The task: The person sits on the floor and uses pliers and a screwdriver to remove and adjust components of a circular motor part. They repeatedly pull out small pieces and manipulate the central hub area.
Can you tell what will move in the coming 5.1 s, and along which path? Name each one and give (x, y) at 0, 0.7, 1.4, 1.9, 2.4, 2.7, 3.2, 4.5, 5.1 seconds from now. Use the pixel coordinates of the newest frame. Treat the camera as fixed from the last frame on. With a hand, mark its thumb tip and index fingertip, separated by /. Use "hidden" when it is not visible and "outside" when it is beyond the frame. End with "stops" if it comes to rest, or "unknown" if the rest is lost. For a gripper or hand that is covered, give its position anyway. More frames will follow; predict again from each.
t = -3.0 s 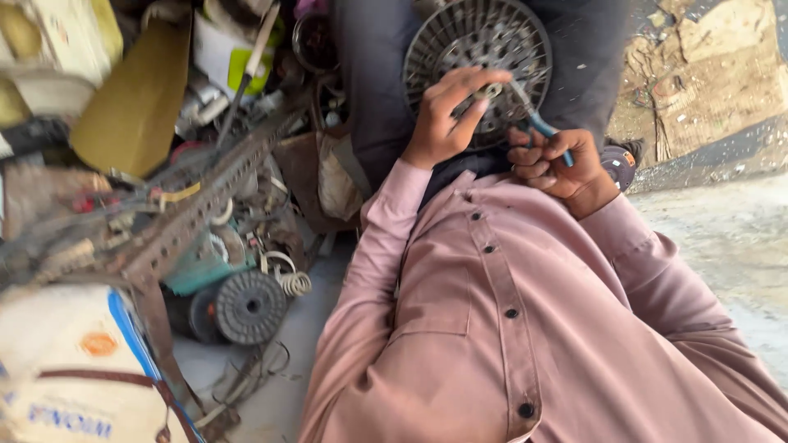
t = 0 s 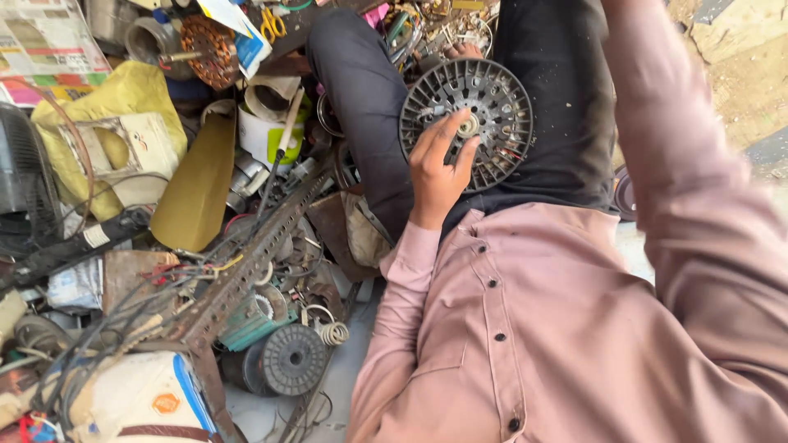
round black fan motor with central shaft: (467, 124) (486, 131) stops
blue-handled screwdriver: hidden (546, 134) (546, 136) (554, 111) (543, 135) (550, 148) (544, 145) (549, 144) (550, 140)
left hand: (475, 135)/(462, 109) (485, 131)/(482, 105) (494, 132)/(483, 112) (493, 127)/(482, 113) (486, 128)/(477, 112) (487, 131)/(463, 107) (483, 133)/(466, 111) (473, 133)/(470, 110) (473, 133)/(472, 111)
right hand: outside (557, 138)/(562, 131) (559, 138)/(565, 132) (563, 109)/(568, 105) (548, 139)/(553, 136) (562, 148)/(567, 145) (554, 142)/(555, 139) stops

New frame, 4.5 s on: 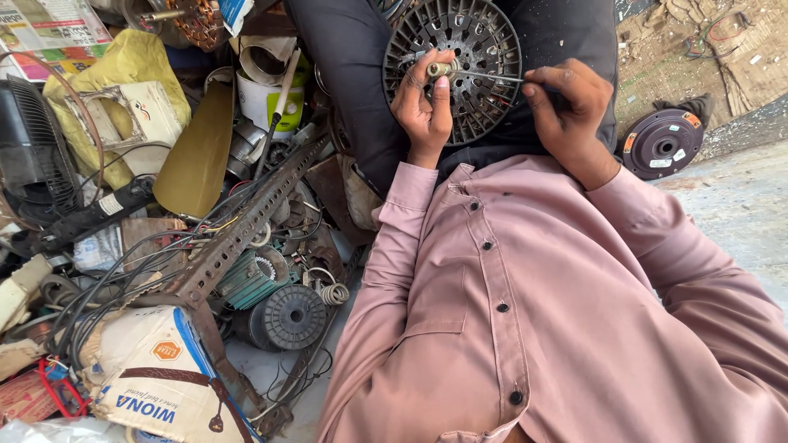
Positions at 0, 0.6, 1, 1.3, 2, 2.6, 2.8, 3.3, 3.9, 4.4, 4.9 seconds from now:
blue-handled screwdriver: (517, 80) (512, 73) (502, 72) (485, 69) (480, 73) (449, 48) (439, 40) (468, 20) (474, 85) (459, 105) (519, 111)
left hand: (440, 78)/(433, 52) (437, 76)/(433, 52) (441, 75)/(434, 49) (440, 72)/(434, 48) (440, 74)/(434, 50) (440, 72)/(434, 49) (440, 74)/(435, 50) (445, 79)/(447, 54) (435, 77)/(448, 50) (442, 76)/(441, 59) (473, 80)/(455, 86)
right hand: (523, 83)/(532, 77) (520, 78)/(520, 73) (516, 74)/(504, 72) (523, 75)/(484, 69) (518, 80)/(479, 75) (460, 63)/(443, 57) (443, 22)/(450, 15) (456, 16)/outside (476, 96)/(483, 89) (462, 124)/(473, 116) (526, 122)/(527, 106)

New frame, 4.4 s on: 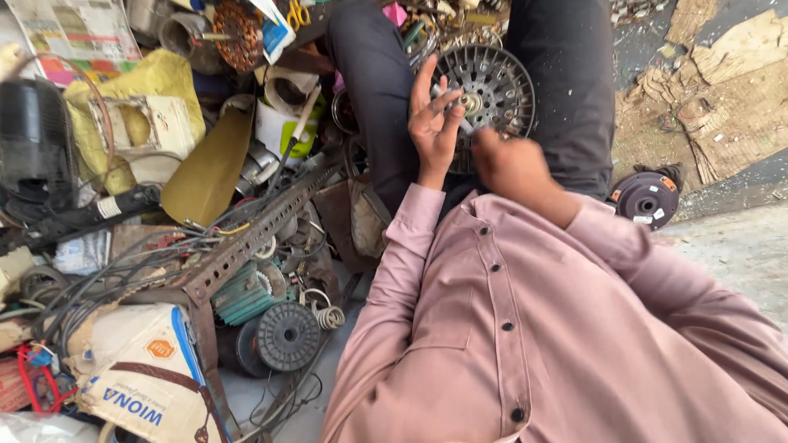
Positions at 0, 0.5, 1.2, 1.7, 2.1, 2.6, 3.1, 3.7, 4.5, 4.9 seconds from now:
round black fan motor with central shaft: (474, 106) (479, 108) (484, 97) (470, 103) (451, 103) (449, 104) (460, 100) stops
blue-handled screwdriver: (473, 134) (527, 142) (495, 35) (466, 48) (522, 29) (548, 112) (501, 135) (492, 128) (489, 151) (476, 161)
left hand: (463, 105)/(463, 91) (490, 111)/(472, 116) (485, 113)/(483, 130) (480, 118)/(479, 132) (444, 112)/(426, 103) (440, 113)/(434, 96) (452, 115)/(445, 101) (434, 104)/(432, 94) (454, 112)/(454, 101) (445, 120)/(450, 111)
right hand: (473, 151)/(484, 146) (533, 151)/(534, 139) (495, 51)/(492, 41) (466, 53)/(462, 45) (516, 44)/(514, 37) (553, 115)/(551, 113) (507, 146)/(506, 133) (495, 140)/(496, 125) (488, 163)/(482, 130) (471, 167)/(467, 145)

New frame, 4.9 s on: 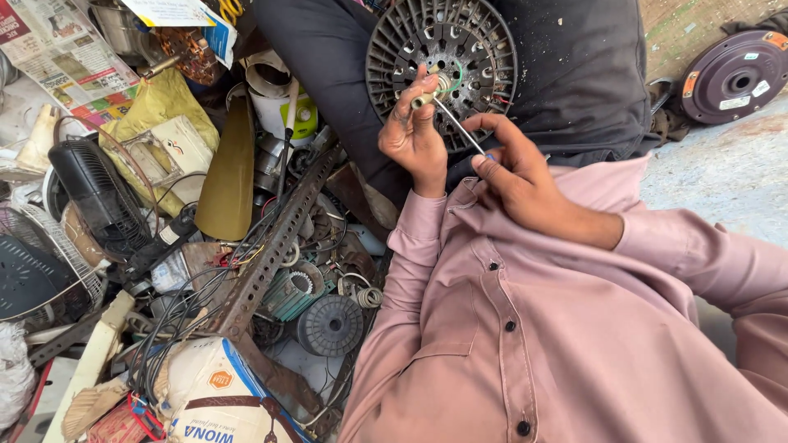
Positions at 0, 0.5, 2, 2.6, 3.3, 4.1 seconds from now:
round black fan motor with central shaft: (442, 74) (444, 82) (435, 81) (453, 51) (446, 69) (446, 81)
blue-handled screwdriver: (479, 150) (481, 155) hidden (522, 98) (495, 113) (514, 151)
left hand: (428, 107)/(433, 90) (470, 150)/(456, 37) (500, 109)/(399, 73) (452, 110)/(440, 105) (494, 133)/(431, 69) (482, 113)/(441, 66)
right hand: (474, 163)/(465, 130) (479, 165)/(467, 133) (642, 80)/(637, 47) (532, 112)/(508, 89) (523, 103)/(496, 121) (525, 157)/(504, 140)

